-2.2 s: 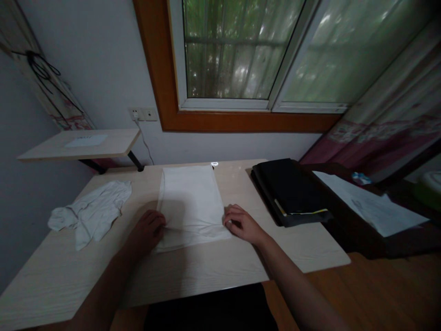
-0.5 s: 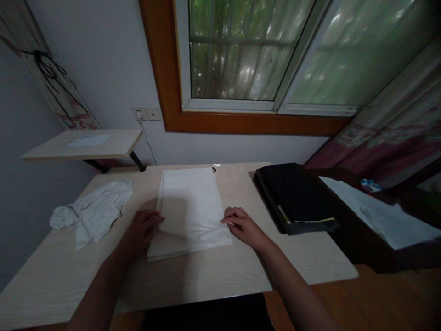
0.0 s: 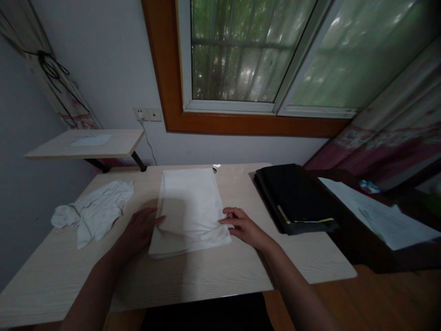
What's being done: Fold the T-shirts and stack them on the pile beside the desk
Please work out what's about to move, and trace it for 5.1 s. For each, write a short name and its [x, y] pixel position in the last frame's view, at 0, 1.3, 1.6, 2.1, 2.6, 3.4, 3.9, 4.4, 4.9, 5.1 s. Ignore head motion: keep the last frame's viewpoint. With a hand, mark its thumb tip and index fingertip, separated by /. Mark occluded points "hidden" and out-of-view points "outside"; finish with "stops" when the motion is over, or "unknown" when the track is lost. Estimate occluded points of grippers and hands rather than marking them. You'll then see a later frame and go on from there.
folded white T-shirt: [190, 209] [191, 208] [190, 209] [192, 216] [192, 215] [193, 216] [194, 218] [194, 221] stops
left hand: [155, 229]/[164, 217] [165, 237]/[174, 225] [159, 236]/[170, 224] [156, 244]/[168, 235] [152, 227]/[152, 234] [165, 206]/[168, 209] [163, 204]/[164, 207] unknown
right hand: [227, 232]/[220, 224] [226, 233]/[220, 228] [227, 229]/[220, 225] [235, 233]/[228, 230] [238, 212]/[237, 214] [221, 203]/[221, 195] [223, 198]/[225, 190] [224, 203]/[225, 196] [221, 199]/[219, 195] [223, 201]/[220, 198]

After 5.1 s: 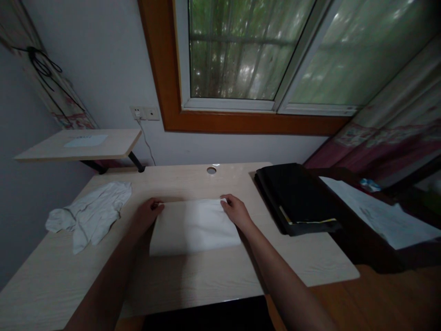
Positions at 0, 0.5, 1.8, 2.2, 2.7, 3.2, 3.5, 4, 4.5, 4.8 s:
left hand: [164, 206]/[163, 204] [162, 203]/[160, 201] [185, 222]/[191, 211] [186, 224]/[187, 209] [180, 221]/[179, 207] [172, 218]/[173, 205] [168, 217]/[169, 205] [162, 214]/[163, 202] [156, 212]/[156, 202] [156, 212]/[156, 203]
right hand: [223, 202]/[221, 199] [224, 200]/[222, 197] [207, 214]/[203, 202] [199, 221]/[200, 205] [207, 218]/[209, 201] [210, 217]/[213, 200] [216, 214]/[218, 199] [226, 208]/[224, 197] [230, 205]/[226, 198] [230, 206]/[226, 200]

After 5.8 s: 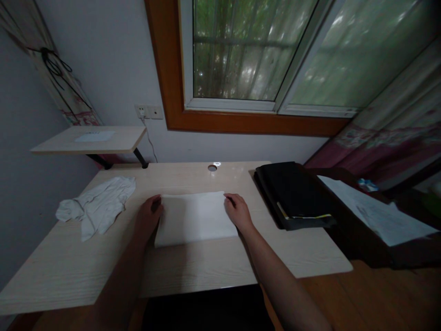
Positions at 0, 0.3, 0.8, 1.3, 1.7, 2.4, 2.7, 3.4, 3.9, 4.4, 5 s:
left hand: [161, 205]/[160, 196] [161, 205]/[160, 197] [161, 205]/[160, 197] [161, 205]/[161, 197] [161, 205]/[161, 197] [204, 216]/[207, 201] [208, 217]/[207, 200] [181, 214]/[178, 201] [180, 214]/[179, 201] [179, 214]/[178, 201] [157, 221]/[164, 207]
right hand: [228, 201]/[224, 196] [229, 201]/[223, 196] [229, 200]/[223, 196] [229, 200]/[223, 196] [229, 200]/[223, 196] [228, 201]/[223, 196] [219, 206]/[218, 195] [219, 206]/[218, 195] [187, 217]/[189, 202] [207, 211]/[211, 195] [223, 209]/[224, 193]

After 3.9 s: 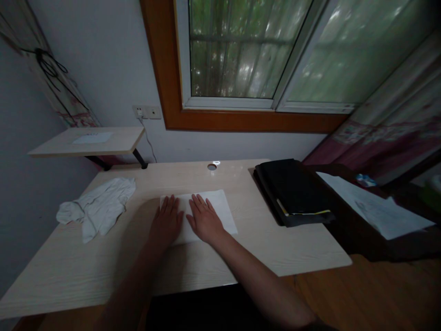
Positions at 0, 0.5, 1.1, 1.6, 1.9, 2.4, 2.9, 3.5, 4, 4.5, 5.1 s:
folded white T-shirt: [195, 217] [195, 217] [195, 217] [195, 217] [195, 217] [195, 213] [204, 209] [201, 218] stops
left hand: [180, 213]/[179, 201] [180, 213]/[178, 201] [158, 221]/[164, 207] [175, 245]/[183, 226] [167, 243]/[177, 228] [173, 237]/[178, 223] [167, 222]/[170, 209] [172, 200]/[169, 189] [193, 209]/[195, 197] [180, 207]/[181, 194] [163, 203]/[166, 194]
right hand: [188, 217]/[189, 201] [207, 210]/[211, 194] [223, 208]/[224, 192] [228, 238]/[221, 227] [234, 233]/[228, 227] [236, 228]/[230, 222] [245, 202]/[241, 200] [230, 189]/[228, 187] [201, 206]/[202, 193] [217, 202]/[221, 190] [235, 200]/[232, 191]

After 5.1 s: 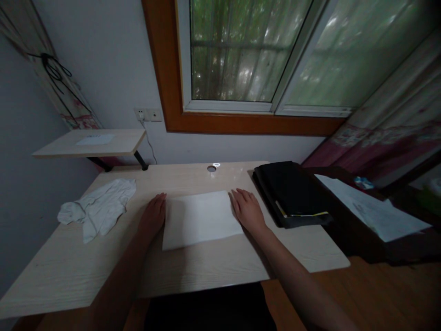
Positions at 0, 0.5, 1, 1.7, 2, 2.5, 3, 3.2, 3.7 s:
folded white T-shirt: [201, 219] [200, 218] [206, 215] [209, 218] [210, 216] [202, 215] stops
left hand: [164, 204]/[167, 195] [161, 209]/[172, 198] [166, 216]/[175, 216] [173, 227]/[179, 231] [175, 222]/[178, 227] [171, 208]/[176, 203] [182, 215]/[189, 205] stops
right hand: [235, 201]/[231, 193] [224, 234]/[219, 228] [241, 206]/[233, 201] [234, 206]/[232, 201] [232, 204]/[227, 196] [218, 197]/[211, 189] [194, 208]/[197, 195] [198, 206]/[202, 193] [216, 203]/[218, 193]

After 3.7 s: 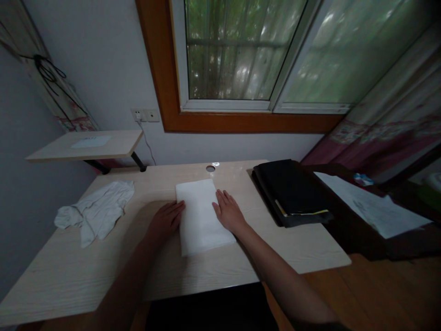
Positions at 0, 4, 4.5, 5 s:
folded white T-shirt: [201, 217] [295, 176] [293, 183] [296, 184]
left hand: [180, 216]/[186, 206] [188, 195]/[189, 185] [189, 196]/[191, 186] [190, 197]/[192, 188]
right hand: [215, 204]/[217, 193] [297, 166]/[293, 160] [299, 173]/[295, 173] [316, 184]/[317, 169]

